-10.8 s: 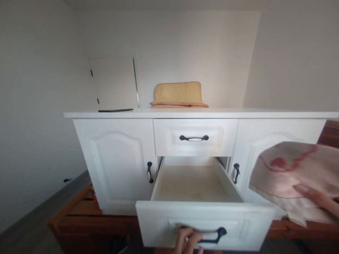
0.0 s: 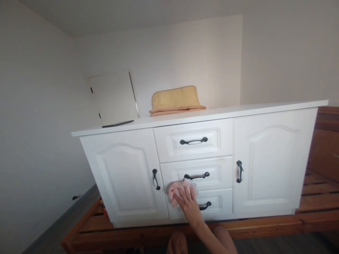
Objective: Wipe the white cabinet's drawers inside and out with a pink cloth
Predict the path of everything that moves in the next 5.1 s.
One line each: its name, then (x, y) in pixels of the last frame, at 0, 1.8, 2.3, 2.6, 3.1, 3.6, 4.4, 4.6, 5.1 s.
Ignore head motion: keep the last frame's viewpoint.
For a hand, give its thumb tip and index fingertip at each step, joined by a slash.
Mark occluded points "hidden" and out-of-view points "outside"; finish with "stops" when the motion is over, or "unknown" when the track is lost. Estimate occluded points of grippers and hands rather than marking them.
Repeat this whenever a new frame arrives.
pink cloth: (180, 191) hidden hidden hidden (222, 230) stops

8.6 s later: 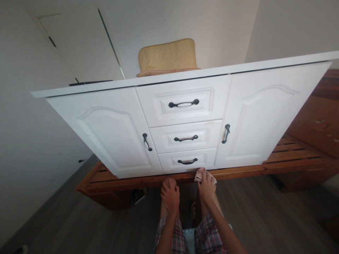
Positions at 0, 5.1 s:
pink cloth: (204, 176) (180, 192)
white drawer with black handle: (188, 160) (201, 205)
left hand: (173, 187)/(169, 180) (193, 215)/(199, 209)
right hand: (201, 180)/(203, 171) (186, 195)/(176, 196)

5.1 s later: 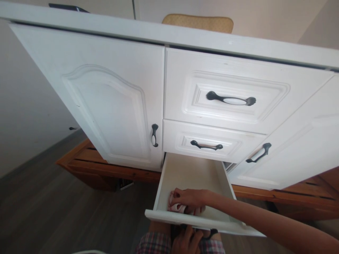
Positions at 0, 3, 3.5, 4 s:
pink cloth: (180, 204) hidden hidden (220, 211)
white drawer with black handle: (201, 226) (194, 221) stops

